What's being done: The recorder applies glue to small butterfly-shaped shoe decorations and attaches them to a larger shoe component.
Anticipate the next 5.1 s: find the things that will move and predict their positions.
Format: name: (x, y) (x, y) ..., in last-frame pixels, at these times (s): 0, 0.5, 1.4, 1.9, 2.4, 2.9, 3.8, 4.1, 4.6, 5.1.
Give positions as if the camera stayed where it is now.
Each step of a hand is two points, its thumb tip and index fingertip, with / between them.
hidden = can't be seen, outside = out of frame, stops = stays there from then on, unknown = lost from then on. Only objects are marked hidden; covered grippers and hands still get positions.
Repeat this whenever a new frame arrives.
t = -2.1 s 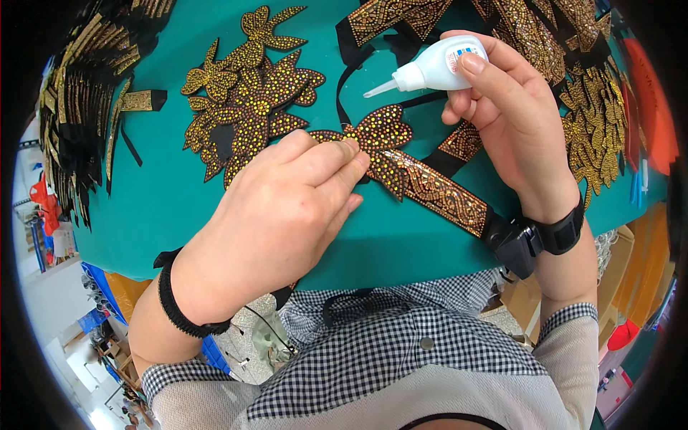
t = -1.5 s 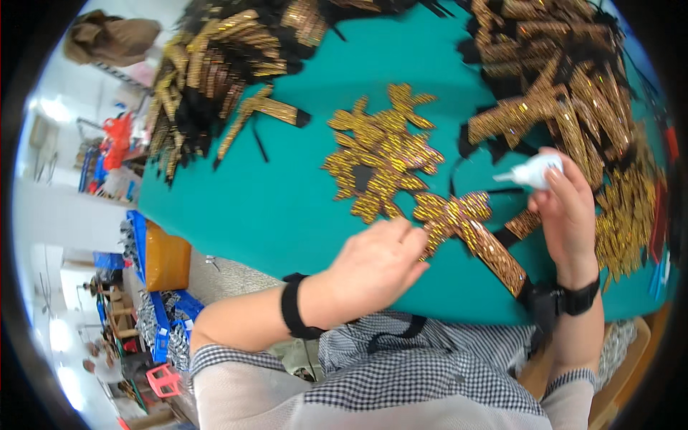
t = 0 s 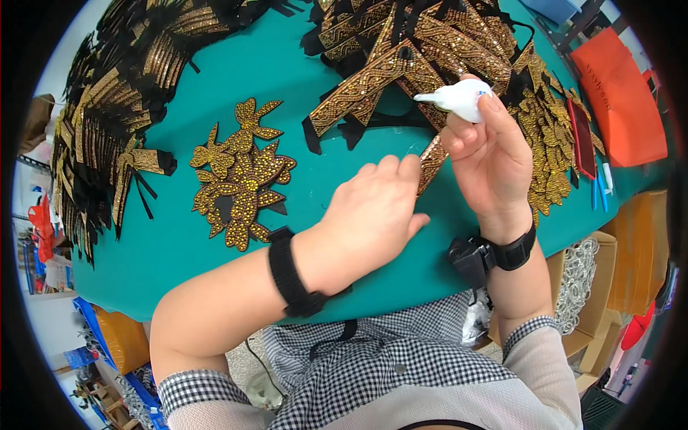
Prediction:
white glue bottle: (462, 99) (409, 135) (414, 113) (436, 101) (409, 130) (358, 202) (341, 203) (343, 201) (335, 189) (339, 195)
V-shaped copper rhinestone sandal strap: (435, 156) (393, 219) (347, 310) (281, 340) (295, 241) (299, 247) stops
gold rhinestone butterfly bow: (213, 155) (213, 155) (213, 155) (213, 155) (213, 155) (213, 155) (224, 155) (236, 156) (227, 154) (235, 165)
left hand: (417, 218)/(408, 174) (311, 264)/(325, 230) (257, 314)/(278, 296) (249, 414)/(225, 396) (373, 305)/(363, 276) (196, 150)/(200, 128) (244, 161)/(215, 161) (245, 175)/(233, 163) (246, 166)/(226, 176) (235, 178)/(226, 173)
right hand: (487, 98)/(458, 82) (437, 125)/(406, 109) (432, 109)/(415, 100) (464, 99)/(428, 84) (438, 120)/(406, 104) (377, 188)/(357, 163) (354, 196)/(339, 178) (356, 194)/(340, 178) (347, 180)/(332, 166) (352, 185)/(337, 173)

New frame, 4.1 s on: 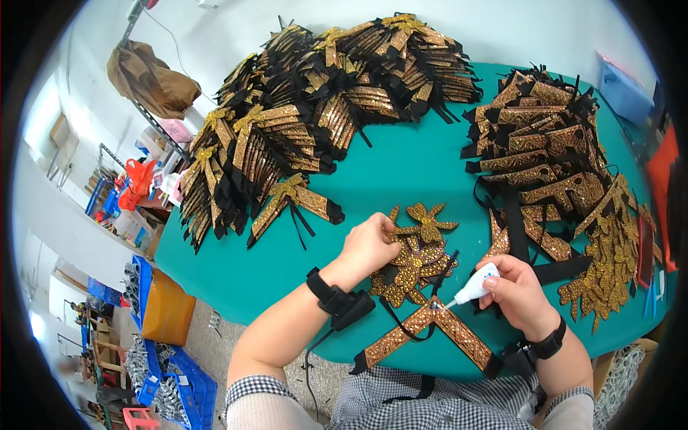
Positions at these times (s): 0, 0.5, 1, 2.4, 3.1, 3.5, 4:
white glue bottle: (477, 284) (475, 274) (476, 279) (480, 275) (460, 322) (466, 323) (478, 272)
gold rhinestone butterfly bow: (396, 229) (390, 225) (392, 236) (411, 353) (412, 242) (416, 267) (404, 338)
left hand: (396, 246)/(387, 233) (400, 239)/(379, 240) (388, 245)/(379, 238) (390, 357)/(396, 349) (394, 257)/(391, 255) (392, 277)/(397, 268) (380, 341)/(384, 331)
right hand: (488, 280)/(479, 268) (487, 270)/(476, 259) (487, 274)/(477, 264) (490, 267)/(478, 257) (468, 315)/(453, 310) (476, 313)/(458, 306) (487, 269)/(479, 255)

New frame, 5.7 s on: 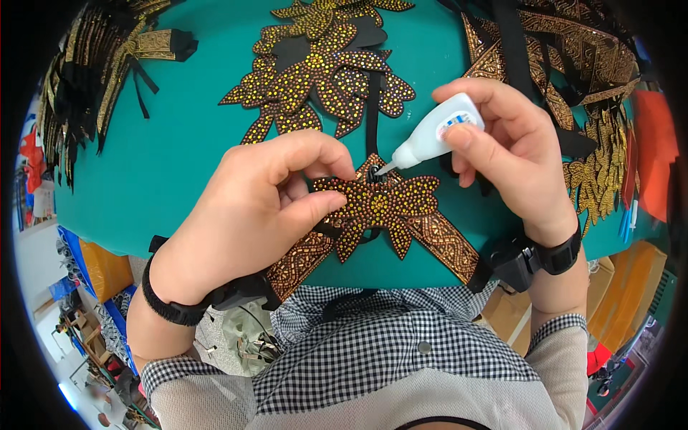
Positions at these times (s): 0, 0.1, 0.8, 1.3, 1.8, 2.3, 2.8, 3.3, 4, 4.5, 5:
white glue bottle: (439, 130) (450, 112) (455, 107) (454, 106) (463, 99) (462, 95) (474, 99) (468, 101) (566, 59) (613, 65) (585, 56)
V-shaped copper rhinestone sandal strap: (374, 181) (374, 181) (374, 181) (374, 181) (374, 181) (374, 181) (346, 216) (139, 49) (129, 44) stops
gold rhinestone butterfly bow: (378, 204) (381, 200) (373, 176) (372, 174) (378, 172) (378, 172) (342, 197) (126, 44) (122, 37) stops
V-shaped copper rhinestone sandal strap: (520, 75) (520, 75) (520, 75) (520, 75) (520, 75) (520, 75) (520, 75) (520, 75) (520, 75) (520, 75) (501, 175)
V-shaped copper rhinestone sandal strap: hidden hidden hidden hidden hidden hidden hidden hidden (503, 64) (490, 78) (473, 65)
left hand: (329, 206)/(337, 177) (331, 199)/(339, 169) (324, 172)/(331, 144) (324, 171)/(328, 144) (340, 232)/(379, 192) (336, 226)/(379, 189) (279, 266)/(266, 251) (108, 95)/(103, 96) (409, 123)/(402, 85) (435, 146)/(430, 88) (452, 155)/(495, 124)
right hand: (454, 133)/(436, 95) (467, 112)/(447, 80) (477, 105)/(453, 71) (477, 102)/(451, 71) (493, 88)/(459, 64) (493, 84)/(460, 62) (497, 91)/(472, 70) (493, 91)/(470, 73) (597, 72)/(565, 38) (633, 87)/(614, 58) (613, 73)/(586, 40)

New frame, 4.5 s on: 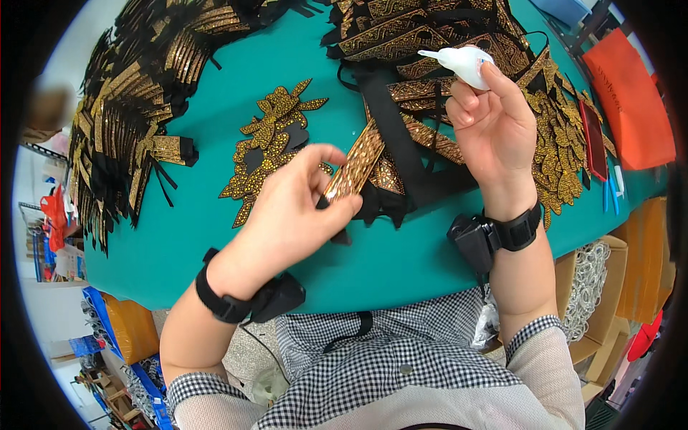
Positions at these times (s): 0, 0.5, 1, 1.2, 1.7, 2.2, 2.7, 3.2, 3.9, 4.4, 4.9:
white glue bottle: (466, 64) (434, 78) (502, 68) (383, 142) (331, 209) (329, 230) (327, 238) (321, 263) (356, 174) (336, 192) (330, 183)
V-shaped copper rhinestone sandal strap: (421, 183) (399, 207) (264, 238) (257, 267) (296, 240) (300, 232) (321, 242) (321, 242) (317, 237) (299, 227) (301, 227)
gold rhinestone butterfly bow: hidden hidden (266, 126) (266, 126) (266, 126) (266, 126) (266, 126) (261, 96) (287, 282) (297, 272) (300, 271)
left hand: (345, 201)/(336, 163) (367, 203)/(392, 170) (242, 236)/(239, 203) (242, 283)/(241, 258) (266, 243)/(260, 232) (247, 267)/(240, 248) (252, 157)/(243, 157) (255, 107)/(256, 91) (268, 279)/(272, 262) (275, 277)/(280, 261) (274, 256)/(283, 248)
right hand: (495, 67)/(466, 56) (464, 72)/(433, 62) (526, 76)/(488, 44) (413, 125)/(377, 107) (338, 203)/(326, 185) (341, 221)/(324, 200) (337, 236)/(318, 221) (329, 257)/(308, 243) (365, 163)/(349, 148) (342, 186)/(332, 170) (335, 178)/(328, 156)

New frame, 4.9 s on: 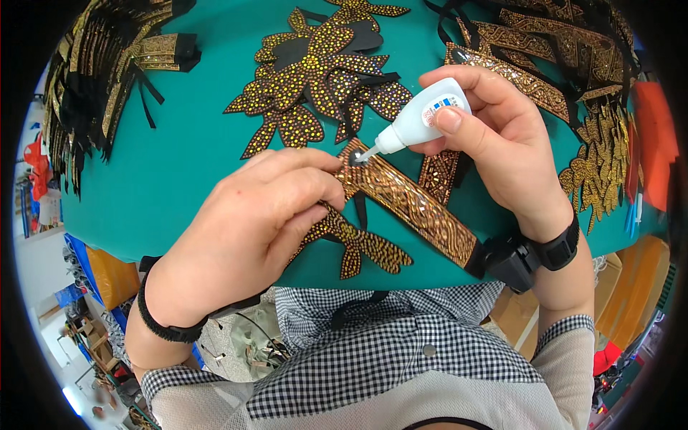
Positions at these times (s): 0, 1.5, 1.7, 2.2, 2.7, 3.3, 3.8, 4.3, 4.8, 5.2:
white glue bottle: (425, 116) (434, 129) (437, 124) (446, 103) (449, 99) (450, 100) (450, 99) (450, 99) (449, 95) (445, 86)
V-shaped copper rhinestone sandal strap: (358, 170) (379, 187) stops
gold rhinestone butterfly bow: (349, 235) (382, 216) (383, 209) (382, 187) (374, 174) (381, 170) (381, 170) (381, 170) (381, 170) (379, 165)
left hand: (310, 209)/(330, 199) (339, 213)/(343, 189) (333, 201)/(334, 177) (337, 173)/(334, 154) (328, 157)/(326, 140) (322, 166)/(341, 140) (341, 227)/(392, 187) (349, 230)/(389, 182) (351, 228)/(390, 181) (322, 225)/(335, 190)
right hand: (442, 111)/(423, 78) (446, 134)/(429, 98) (447, 127)/(430, 93) (463, 99)/(442, 75) (470, 94)/(446, 68) (472, 93)/(447, 70) (476, 91)/(448, 70) (473, 93)/(447, 70) (471, 91)/(445, 69) (469, 83)/(440, 64)

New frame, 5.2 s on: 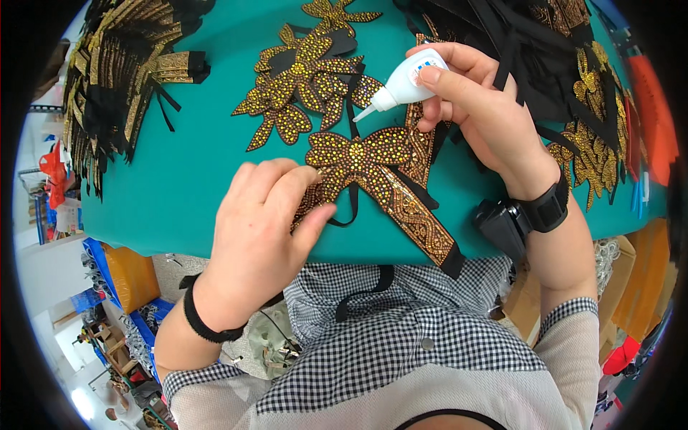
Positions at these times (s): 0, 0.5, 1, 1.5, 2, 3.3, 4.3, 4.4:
white glue bottle: (410, 80) (426, 94) (423, 87) (421, 86) (428, 88) (464, 47) (444, 74) (443, 75)
V-shaped copper rhinestone sandal strap: (359, 172) (334, 204) (321, 210) (320, 210) (295, 217) (140, 66) stops
gold rhinestone butterfly bow: (357, 154) (330, 185) (314, 192) (312, 193) (287, 201) (131, 60) stops
V-shaped copper rhinestone sandal strap: (425, 45) (425, 45) (425, 45) (425, 45) (425, 45) (433, 81) (361, 169) (361, 169)
left hand: (314, 211)/(320, 178) (294, 254)/(286, 224) (345, 283)/(333, 200) (344, 278)/(332, 196) (263, 262)/(247, 230) (387, 161)/(420, 144) (257, 177)/(276, 148) (252, 148)/(263, 119)
right hand: (427, 72)/(405, 61) (444, 84)/(426, 72) (443, 73)/(421, 66) (444, 76)/(419, 66) (445, 76)/(425, 66) (503, 43)/(464, 19) (468, 64)/(435, 50) (468, 64)/(434, 50)

